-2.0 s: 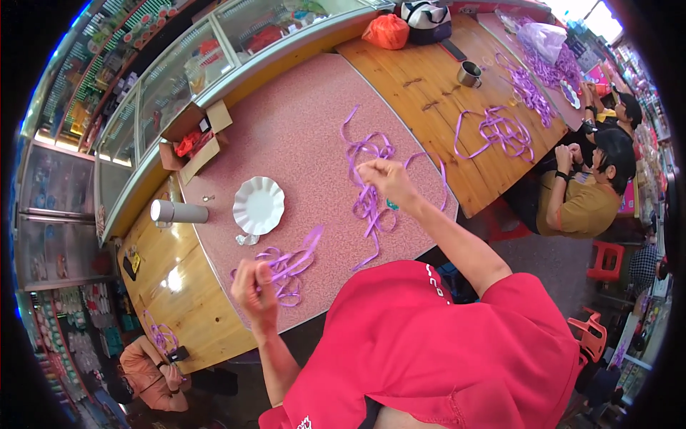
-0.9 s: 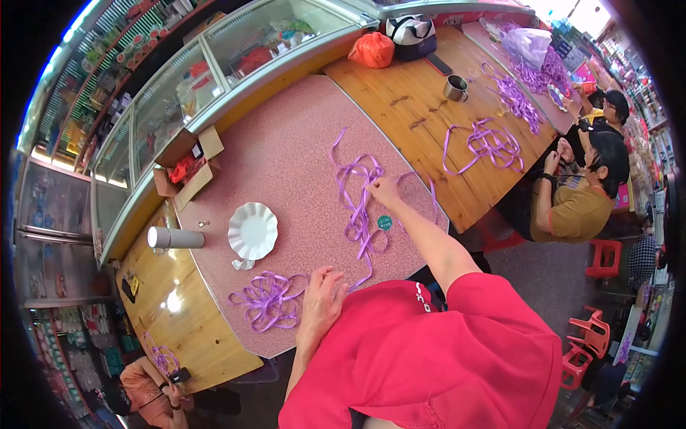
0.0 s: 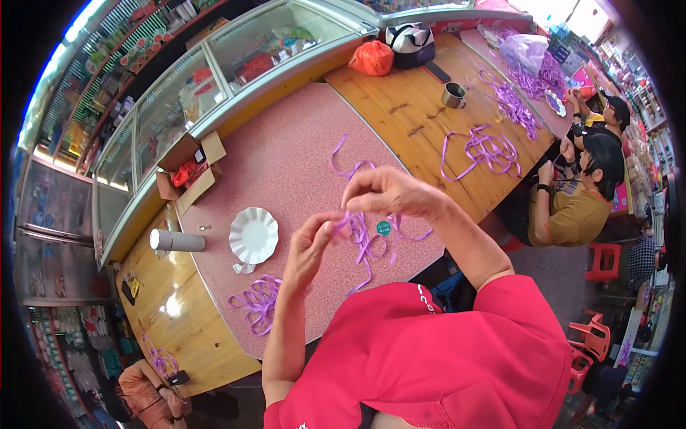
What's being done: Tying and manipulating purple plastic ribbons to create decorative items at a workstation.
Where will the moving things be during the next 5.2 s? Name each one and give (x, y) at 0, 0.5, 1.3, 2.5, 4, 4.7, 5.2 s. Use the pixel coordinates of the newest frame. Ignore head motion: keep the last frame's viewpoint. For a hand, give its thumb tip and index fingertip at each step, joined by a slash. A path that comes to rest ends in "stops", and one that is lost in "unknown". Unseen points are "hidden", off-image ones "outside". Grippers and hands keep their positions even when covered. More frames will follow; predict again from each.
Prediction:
purple plastic ribbon: (349, 219) (318, 246) (299, 262) (310, 230) (307, 258) (300, 261) (308, 260)
left hand: (333, 227)/(329, 211) (265, 295)/(269, 296) (298, 261)/(300, 264) (284, 231)/(287, 231) (297, 275)/(292, 272) (308, 272)/(307, 271) (298, 278)/(293, 277)
right hand: (354, 208)/(349, 209) (369, 191)/(368, 189) (304, 262)/(305, 257) (312, 230)/(314, 228) (316, 247)/(314, 244) (303, 260)/(311, 266) (319, 252)/(314, 248)

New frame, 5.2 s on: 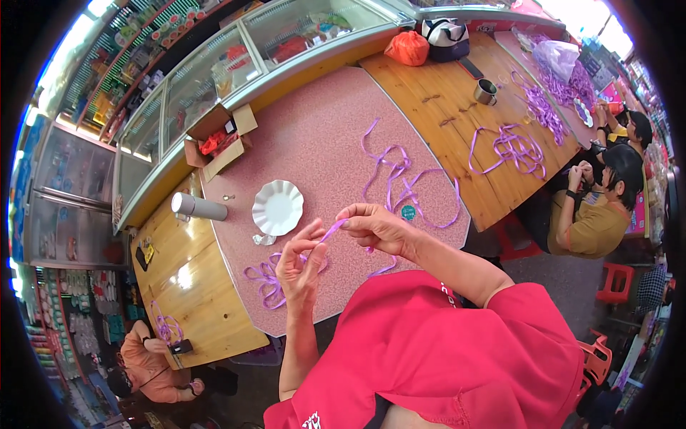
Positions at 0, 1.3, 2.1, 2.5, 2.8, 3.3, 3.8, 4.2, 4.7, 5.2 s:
left hand: (322, 246)/(316, 244) (332, 240)/(324, 237) (336, 242)/(332, 238) (320, 232)/(323, 232) (330, 236)/(330, 229) (328, 235)/(330, 231) (330, 233)/(324, 229) (333, 233)/(324, 225) (328, 235)/(324, 233) (333, 234)/(330, 231)
right hand: (345, 223)/(340, 219) (339, 222)/(340, 226) (338, 227)/(337, 231) (340, 243)/(339, 237) (344, 241)/(343, 233) (340, 233)/(338, 226) (338, 226)/(335, 233) (338, 229)/(336, 230) (339, 220)/(336, 228) (337, 223)/(334, 223)

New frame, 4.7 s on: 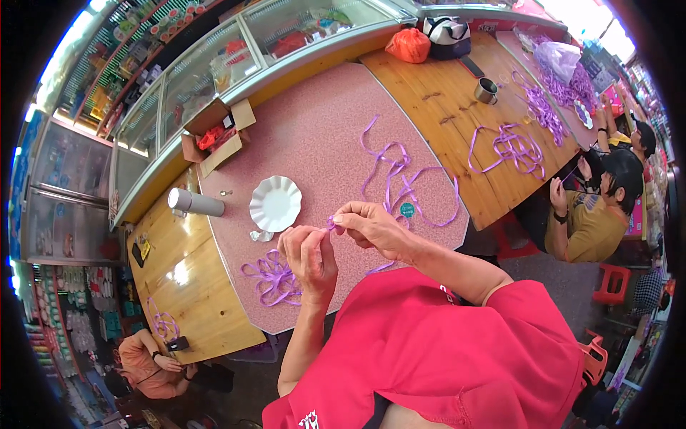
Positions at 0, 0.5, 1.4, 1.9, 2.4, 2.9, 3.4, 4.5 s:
purple plastic ribbon: (331, 223) (329, 222) (323, 236) (330, 227) (323, 234) (336, 234) (328, 230) (328, 231)
left hand: (327, 233)/(323, 231) (332, 232)/(329, 229) (309, 227)/(327, 236) (319, 227)/(330, 237) (326, 246)/(318, 243) (336, 245)/(337, 243) (328, 243)/(329, 240) (317, 229)/(323, 225)
right hand: (338, 218)/(336, 226) (336, 220)/(333, 221) (336, 234)/(333, 229) (340, 227)/(334, 221) (334, 224)/(331, 222) (338, 230)/(342, 239) (338, 232)/(334, 235) (340, 235)/(338, 227)

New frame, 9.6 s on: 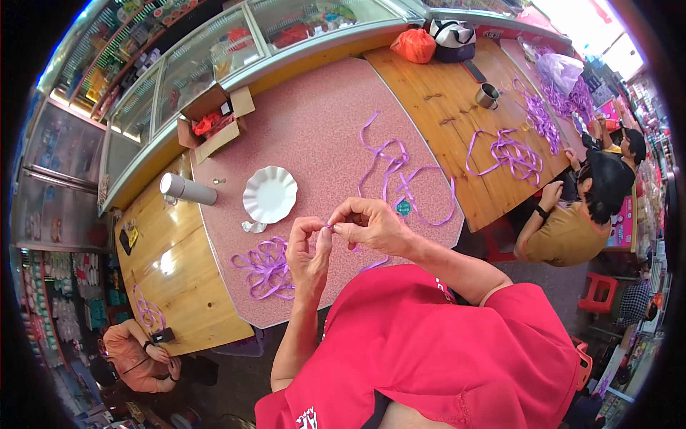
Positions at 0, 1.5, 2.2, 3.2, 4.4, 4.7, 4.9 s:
purple plastic ribbon: (328, 226) (334, 226) (332, 228) (331, 242) (379, 183) (366, 209) (366, 209)
left hand: (327, 230)/(323, 228) (333, 232)/(327, 227) (332, 233)/(327, 228) (325, 243)/(326, 238) (307, 242)/(310, 238) (279, 269)/(280, 269) (268, 271)/(270, 271)
right hand: (338, 227)/(332, 224) (341, 226)/(337, 225) (338, 229)/(334, 228) (339, 240)/(340, 240) (455, 120)/(446, 117) (453, 141)/(448, 142) (450, 143)/(446, 144)

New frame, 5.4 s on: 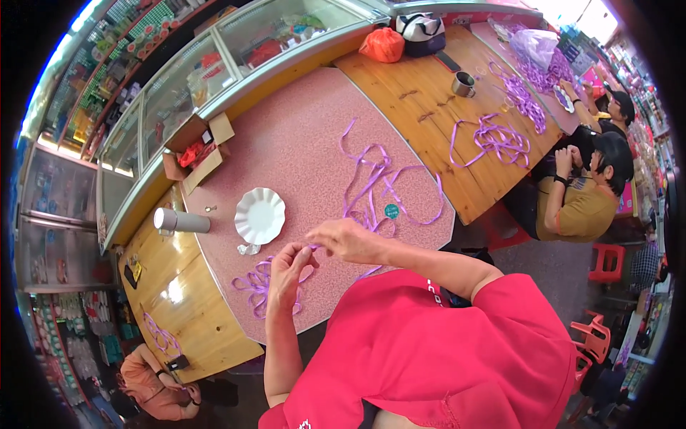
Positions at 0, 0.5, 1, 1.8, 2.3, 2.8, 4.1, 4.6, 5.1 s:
left hand: (310, 248)/(315, 250) (300, 251)/(303, 253) (308, 252)/(306, 244) (286, 256)/(288, 252) (318, 252)/(317, 248) (301, 245)/(307, 242) (310, 247)/(302, 241) stops
right hand: (317, 246)/(307, 239) (321, 253)/(316, 243) (322, 247)/(320, 240) (324, 232)/(321, 229) (316, 239)/(317, 245) (319, 241)/(316, 240) (317, 239)/(316, 247) (317, 235)/(314, 240) (318, 241)/(313, 239)

